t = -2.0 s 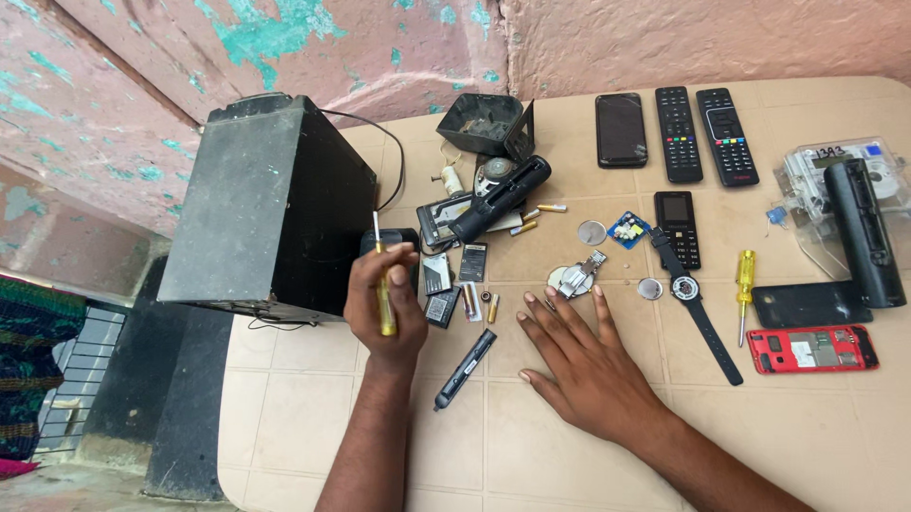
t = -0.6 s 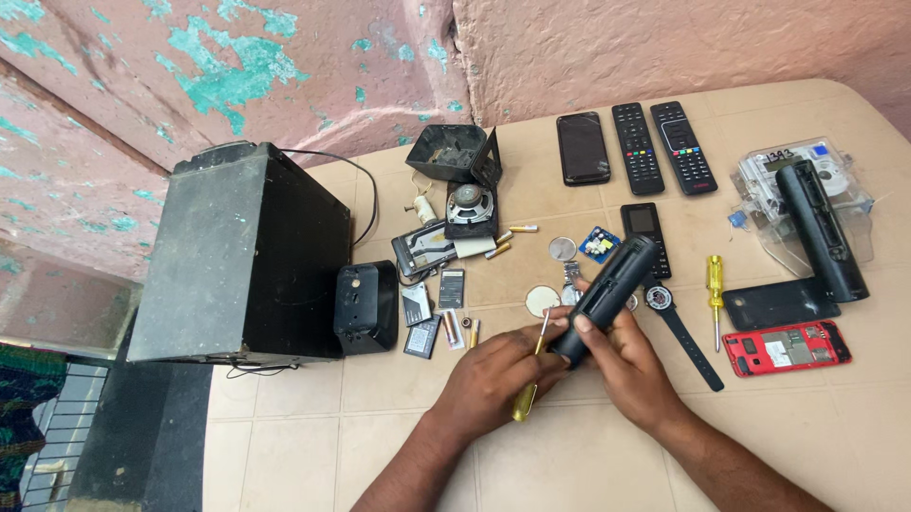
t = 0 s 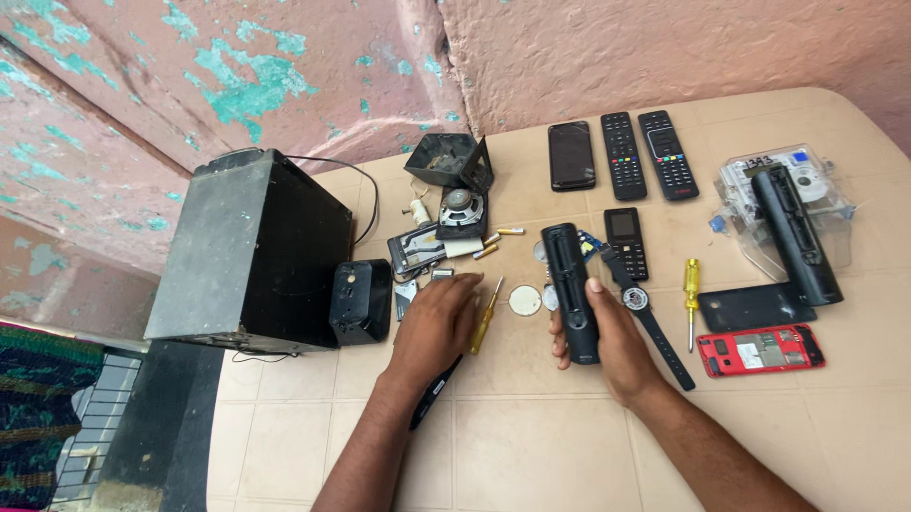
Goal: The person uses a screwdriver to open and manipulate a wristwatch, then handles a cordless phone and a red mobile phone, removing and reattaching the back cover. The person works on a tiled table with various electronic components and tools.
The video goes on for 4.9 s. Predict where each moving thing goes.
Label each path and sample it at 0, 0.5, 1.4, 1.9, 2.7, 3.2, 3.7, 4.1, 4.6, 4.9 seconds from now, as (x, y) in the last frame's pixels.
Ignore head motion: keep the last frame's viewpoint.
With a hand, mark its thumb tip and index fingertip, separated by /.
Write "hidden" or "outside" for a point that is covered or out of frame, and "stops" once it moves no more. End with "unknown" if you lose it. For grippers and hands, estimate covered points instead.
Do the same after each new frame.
black Samsung remote control: (572, 292) (546, 322) (533, 318) (533, 315) (527, 313) (528, 315) (520, 320) (513, 322) (556, 298) (555, 297)
gold and white AAA battery: (491, 239) (491, 263) (490, 312) (520, 323) (516, 324) (521, 324) (523, 321) (516, 319) (558, 293) (551, 288)
gold and white AAA battery: (511, 230) (511, 230) (511, 230) (511, 230) (511, 230) (511, 230) (511, 230) (511, 230) (511, 230) (497, 276)
left hand: (472, 305)/(476, 278) (480, 270)/(487, 256) (483, 319)/(478, 308) (527, 345)/(514, 338) (513, 335)/(514, 321) (517, 342)/(518, 327) (524, 342)/(491, 309) (512, 331)/(502, 307) (462, 308)/(457, 292) (481, 294)/(489, 268)
right hand: (597, 281)/(559, 305) (573, 287)/(518, 315) (536, 320)/(517, 325) (532, 350)/(520, 315) (522, 350)/(515, 316) (526, 349)/(514, 319) (540, 345)/(512, 312) (532, 342)/(505, 320) (564, 309)/(540, 297) (562, 306)/(542, 299)

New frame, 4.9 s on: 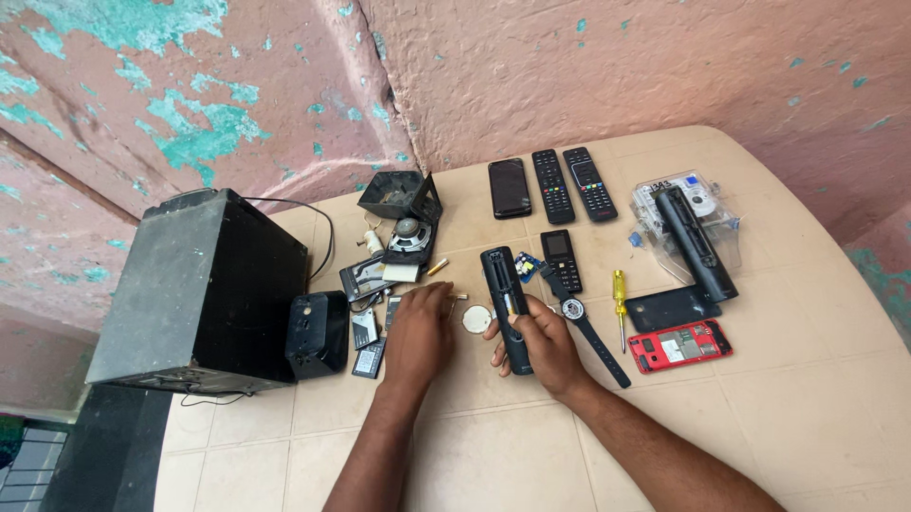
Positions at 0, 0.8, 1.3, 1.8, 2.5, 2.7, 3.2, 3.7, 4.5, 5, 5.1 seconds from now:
black Samsung remote control: (508, 309) (505, 309) (501, 313) (489, 321) (526, 301) (531, 299) (521, 307) (519, 303) (503, 331) (489, 304) (496, 300)
gold and white AAA battery: (458, 296) (475, 299) (483, 290) (463, 296) hidden hidden hidden hidden hidden hidden hidden
left hand: (442, 310)/(449, 285) (473, 316)/(478, 299) (497, 308)/(487, 290) (472, 304)/(457, 278) (500, 345)/(498, 331) (499, 357)/(506, 327) (514, 338)/(487, 315) (510, 334)/(481, 309) (503, 337)/(484, 306) (505, 331)/(487, 307) (503, 327)/(493, 305)
right hand: (516, 318)/(498, 313) (513, 318)/(495, 314) (508, 323)/(491, 318) (499, 333)/(487, 328) (535, 297)/(547, 253) (535, 299)/(541, 259) (515, 322)/(517, 284) (510, 322)/(515, 296) (497, 344)/(501, 307) (503, 325)/(513, 296) (506, 324)/(515, 296)

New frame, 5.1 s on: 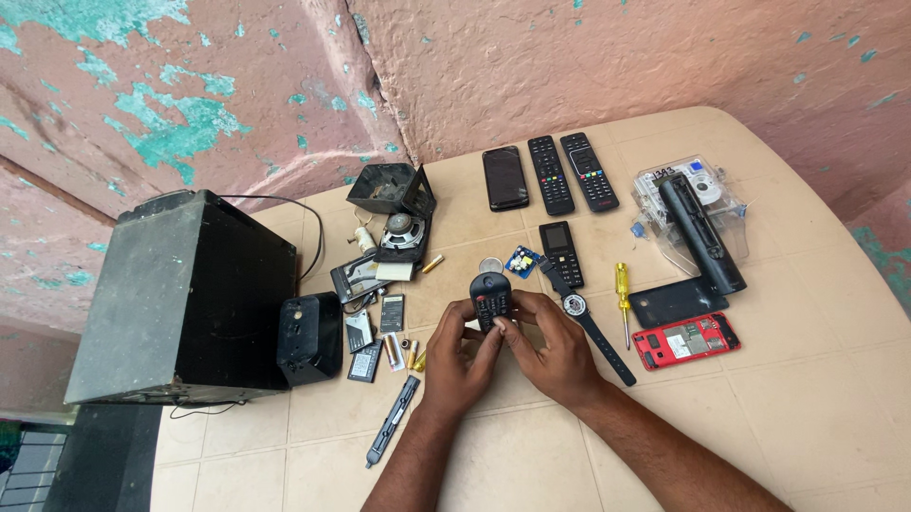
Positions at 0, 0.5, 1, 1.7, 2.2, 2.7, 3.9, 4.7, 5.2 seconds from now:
black Samsung remote control: (491, 302) (465, 252) (462, 206) (448, 203) stops
red mobile phone: (686, 340) (686, 340) (686, 340) (686, 340) (673, 335) (685, 332) (502, 312) (489, 319) (481, 322)
dark grey phone battery: (391, 313) (391, 313) (391, 313) (391, 313) (391, 313) (391, 313) (383, 313) (411, 311) (411, 311)
left hand: (500, 329)/(488, 307) (477, 287)/(451, 259) (465, 219)/(445, 204) (619, 332)/(628, 296) (650, 354)/(637, 316) (648, 333)/(664, 313) (367, 312)/(360, 309) (336, 344)/(326, 343) (374, 345)/(342, 326)
right hand: (502, 326)/(511, 297) (500, 328)/(513, 277) (495, 336)/(500, 283) (570, 316)/(577, 298) (578, 295)/(581, 280) (547, 325)/(545, 316) (515, 306)/(511, 293) (491, 331)/(489, 291) (494, 341)/(480, 292)

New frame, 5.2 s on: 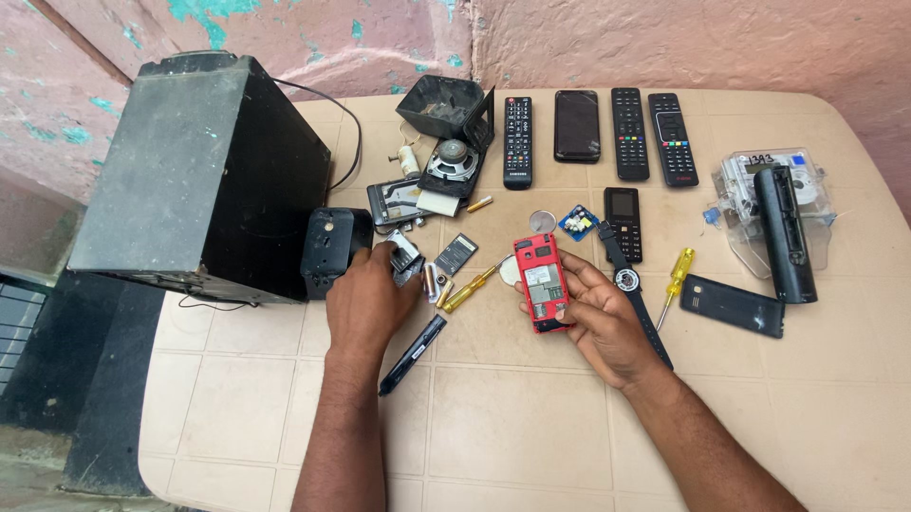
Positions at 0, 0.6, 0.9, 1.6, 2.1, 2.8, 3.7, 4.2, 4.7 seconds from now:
grey and black phone battery: (403, 253) (401, 229) (435, 236) (462, 243) (525, 290) (533, 293) (547, 297) stops
left hand: (420, 281)/(389, 254) (395, 226)/(401, 226) (424, 236)/(430, 236) (464, 257)/(461, 232) (509, 293)/(507, 252) (518, 294)/(533, 267) (544, 310)/(539, 261) (546, 324)/(547, 265) (545, 321)/(546, 266)
right hand: (557, 306)/(548, 251) (562, 305)/(550, 250) (565, 305)/(549, 251) (561, 305)/(547, 253) (569, 308)/(549, 254) (564, 304)/(543, 257) (578, 275)/(556, 247) stops

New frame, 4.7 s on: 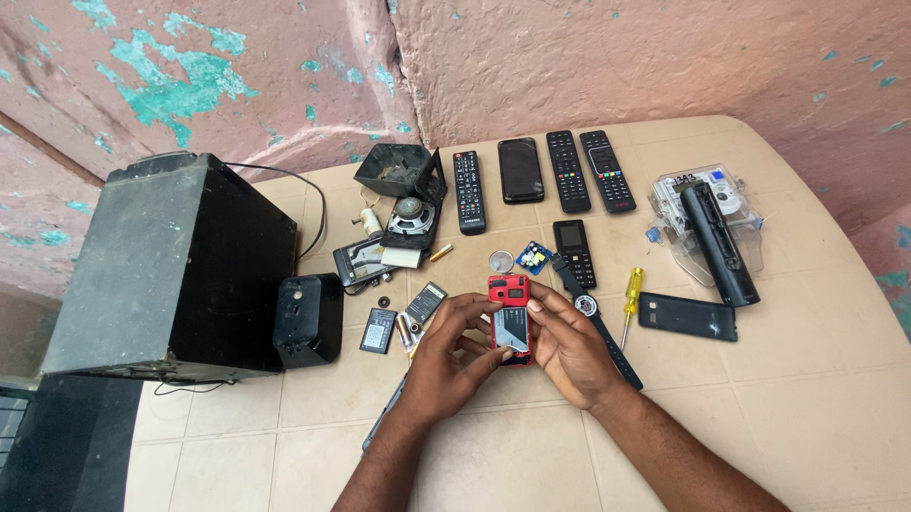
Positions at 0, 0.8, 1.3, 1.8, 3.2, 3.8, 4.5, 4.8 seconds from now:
red mobile phone: (511, 320) (515, 317) (518, 321) (515, 319) (503, 316) (505, 321) (647, 215) (651, 213)
black phone back cover: (688, 316) (688, 316) (688, 316) (688, 316) (688, 316) (688, 316) (688, 316) (697, 297)
grey and black phone battery: (511, 330) (517, 327) (520, 332) (516, 332) (503, 326) (506, 330) (643, 224) (647, 224)
left hand: (506, 356)/(499, 303) (506, 351)/(508, 301) (510, 358)/(506, 309) (508, 347)/(487, 290) (401, 289)/(398, 277) (442, 308)/(438, 292) (610, 321)/(615, 295) (647, 315)/(650, 299)
right hand: (536, 304)/(513, 282) (543, 302)/(522, 280) (541, 303)/(520, 282) (520, 320)/(516, 279) (506, 325)/(498, 308) (512, 333)/(503, 310) (662, 227)/(650, 196) (683, 229)/(658, 199)

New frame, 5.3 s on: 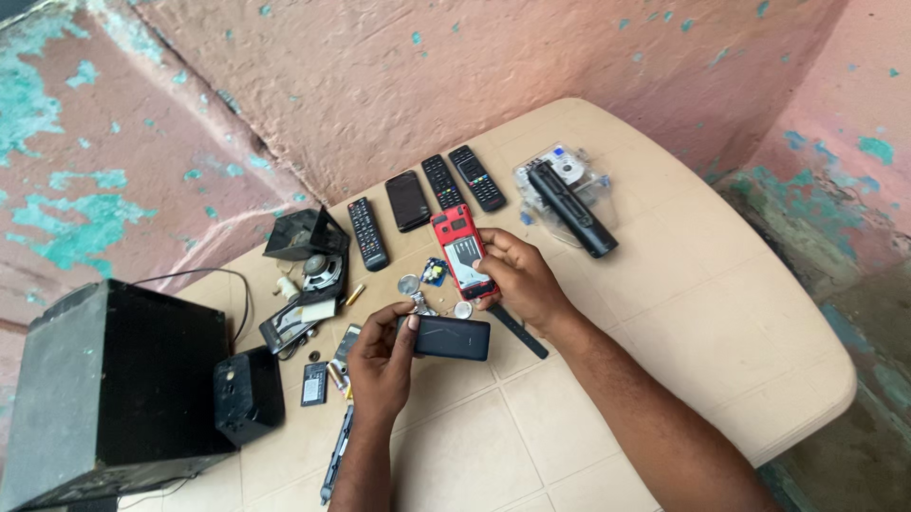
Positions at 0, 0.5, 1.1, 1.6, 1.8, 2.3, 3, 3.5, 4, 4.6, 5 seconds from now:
red mobile phone: (464, 252) (411, 331) (418, 338) (422, 343) (420, 340) (422, 340) (403, 317) (400, 325) (411, 324) (403, 329) (402, 325)
black phone back cover: (450, 338) (420, 360) (429, 345) (430, 346) (427, 343) (428, 342) (410, 327) (407, 336) (420, 333) stops
left hand: (414, 323)/(408, 303) (400, 347)/(379, 328) (449, 388)/(381, 312) (451, 390)/(393, 308) (450, 389)/(389, 305) (453, 384)/(392, 311) (371, 343)/(359, 319) (375, 348)/(370, 324) (403, 360)/(403, 340) (405, 360)/(384, 320) (405, 358)/(390, 323)
right hand: (479, 262)/(464, 241) (421, 374)/(407, 334) (422, 343)/(414, 329) (424, 348)/(419, 329) (424, 355)/(418, 324) (416, 369)/(407, 329) (425, 334)/(419, 313) (426, 342)/(418, 321) (431, 331)/(421, 313) stops

